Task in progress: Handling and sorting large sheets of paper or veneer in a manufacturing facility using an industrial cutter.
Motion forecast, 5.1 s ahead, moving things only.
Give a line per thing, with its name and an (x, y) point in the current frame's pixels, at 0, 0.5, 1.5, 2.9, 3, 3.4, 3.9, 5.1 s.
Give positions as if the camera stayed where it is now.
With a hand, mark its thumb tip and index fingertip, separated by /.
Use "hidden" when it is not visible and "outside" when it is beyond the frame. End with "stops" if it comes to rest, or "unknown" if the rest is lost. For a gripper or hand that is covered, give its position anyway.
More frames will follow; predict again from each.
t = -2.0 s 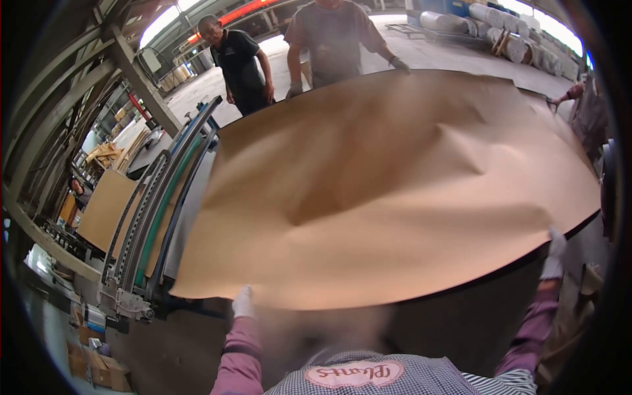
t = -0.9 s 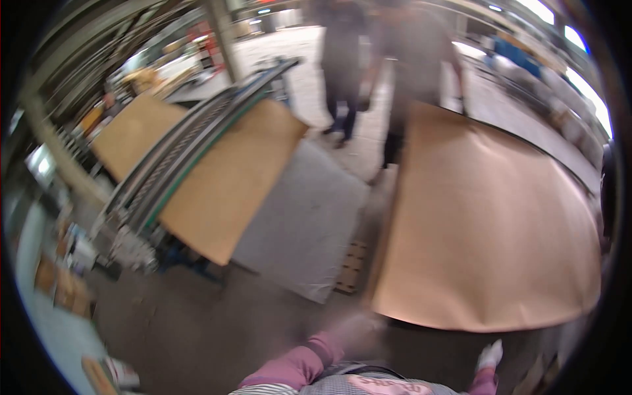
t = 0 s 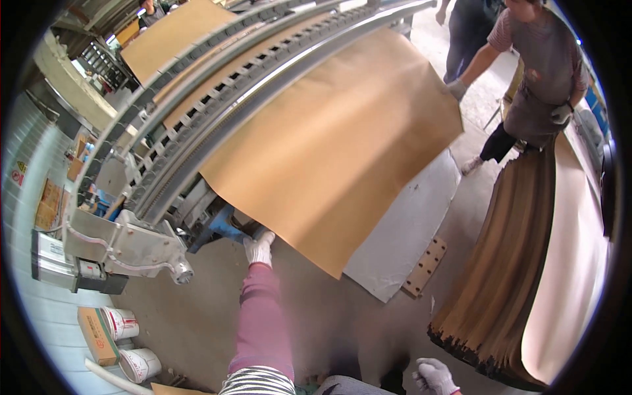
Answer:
large tan sheet: (334, 148) (381, 154) (585, 248) (571, 274) (568, 277) (559, 262) (543, 253) (563, 302)
left hand: (266, 235)/(250, 233) (288, 210)/(280, 206) (517, 365)/(510, 342) (464, 372)/(470, 362) (477, 363)/(480, 357) (515, 374)/(511, 372) (508, 367)/(508, 362) (499, 368)/(498, 362)
right hand: (425, 365)/(420, 369) (429, 355)/(423, 354) (560, 343)/(558, 338) (526, 387)/(523, 388) unknown

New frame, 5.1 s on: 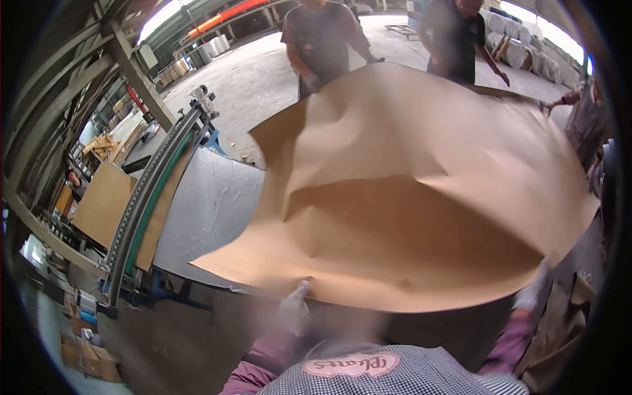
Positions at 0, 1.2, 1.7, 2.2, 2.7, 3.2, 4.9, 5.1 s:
large tan sheet: (405, 193) (402, 168) stops
large tan sheet: (163, 207) (163, 207) (173, 235) (155, 227) (174, 217) (206, 209) (305, 184) (306, 187)
left hand: (297, 287)/(299, 284) (251, 309)/(250, 313) (180, 280)/(181, 280) (157, 264)/(162, 264) (162, 273)/(172, 276) (241, 281)/(252, 284) (250, 279)/(255, 274) (260, 275)/(269, 274)
right hand: (538, 254)/(525, 248) (471, 295)/(467, 297) (265, 312)/(268, 313) (225, 247)/(229, 247) (202, 232)/(201, 219) (249, 306)/(256, 289) (402, 291)/(398, 292) (427, 284)/(410, 282)

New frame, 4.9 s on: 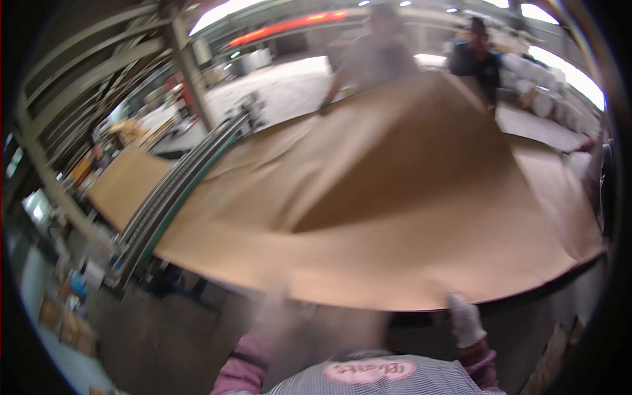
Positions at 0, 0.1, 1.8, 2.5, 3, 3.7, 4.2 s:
large tan sheet: (370, 202) (372, 205) (431, 199) (469, 219) (442, 213) (569, 198) (569, 198)
large tan sheet: hidden hidden (218, 210) (218, 210) (218, 210) (213, 241) (196, 213)
left hand: (297, 286)/(301, 282) (309, 283)/(317, 283) (277, 262)/(279, 263) (346, 290)/(351, 294) (371, 299)/(372, 304) (206, 281)/(205, 282) (207, 274)/(215, 276)
right hand: (449, 301)/(443, 303) (469, 294)/(453, 294) (522, 252)/(516, 260) (515, 299)/(514, 302) (386, 290)/(392, 272) (289, 323)/(290, 321) (274, 248)/(275, 248)

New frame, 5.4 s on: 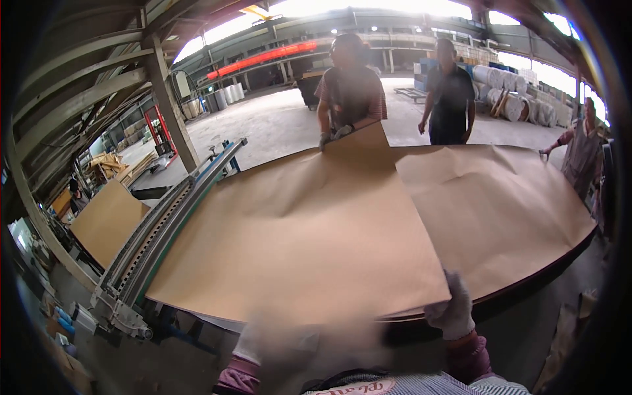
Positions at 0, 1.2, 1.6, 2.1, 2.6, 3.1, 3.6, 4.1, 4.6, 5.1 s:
large tan sheet: (301, 237) (384, 224) (409, 219) (399, 236) (388, 239) (412, 237) (448, 247) (437, 234) (390, 233) (390, 233)
large tan sheet: hidden hidden hidden hidden hidden hidden (216, 247) (216, 247) (216, 247) (181, 262)
left hand: (265, 317)/(269, 316) (311, 319)/(315, 323) (376, 317)/(381, 317) (332, 321)/(335, 319) (269, 308)/(267, 310) (277, 306)/(273, 308) (329, 324)/(328, 331) (347, 334)/(348, 335) (232, 343)/(229, 348) (204, 313)/(209, 315)
right hand: (446, 278)/(431, 269) (437, 315)/(433, 313) (405, 330)/(398, 325) (422, 314)/(410, 325) (427, 287)/(425, 297) (456, 284)/(452, 294) (526, 282)/(519, 283) (507, 284)/(499, 285) (426, 348)/(426, 351) (288, 334)/(292, 340)

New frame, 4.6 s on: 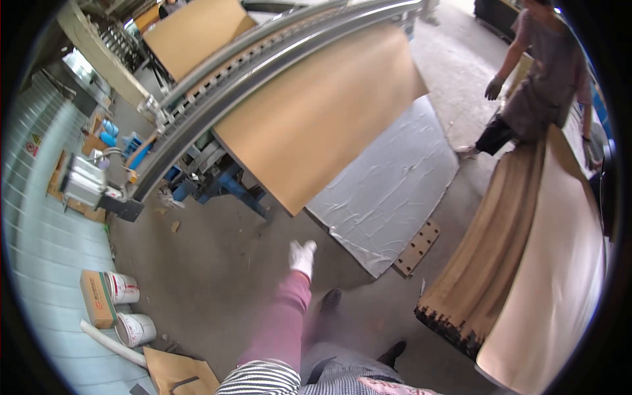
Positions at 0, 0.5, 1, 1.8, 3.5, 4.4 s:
large tan sheet: (321, 114) (331, 128) (413, 132) (518, 185) (553, 229) (540, 238)
left hand: (318, 241)/(307, 241) (306, 186)/(312, 190) (344, 241)/(350, 246) (449, 312)/(448, 315) (500, 347)/(497, 343) (474, 334)/(474, 333)
right hand: (469, 372)/(464, 371) (405, 283)/(398, 286) (480, 281)/(485, 248) (530, 363)/(524, 347) (522, 366)/(510, 368) (505, 352)/(499, 350)

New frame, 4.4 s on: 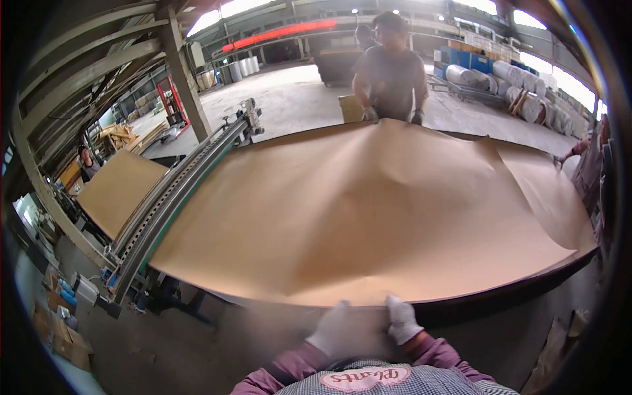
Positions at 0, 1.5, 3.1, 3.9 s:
large tan sheet: (370, 217) (443, 232) (464, 207) (464, 207)
large tan sheet: hidden (233, 205) (201, 253) (244, 215)
left hand: (328, 306)/(335, 306) (345, 315)/(345, 311) (209, 298)/(213, 301) (241, 298)/(248, 303)
right hand: (381, 300)/(376, 303) (541, 269)/(531, 264) (291, 325)/(300, 327) (317, 275)/(321, 263)

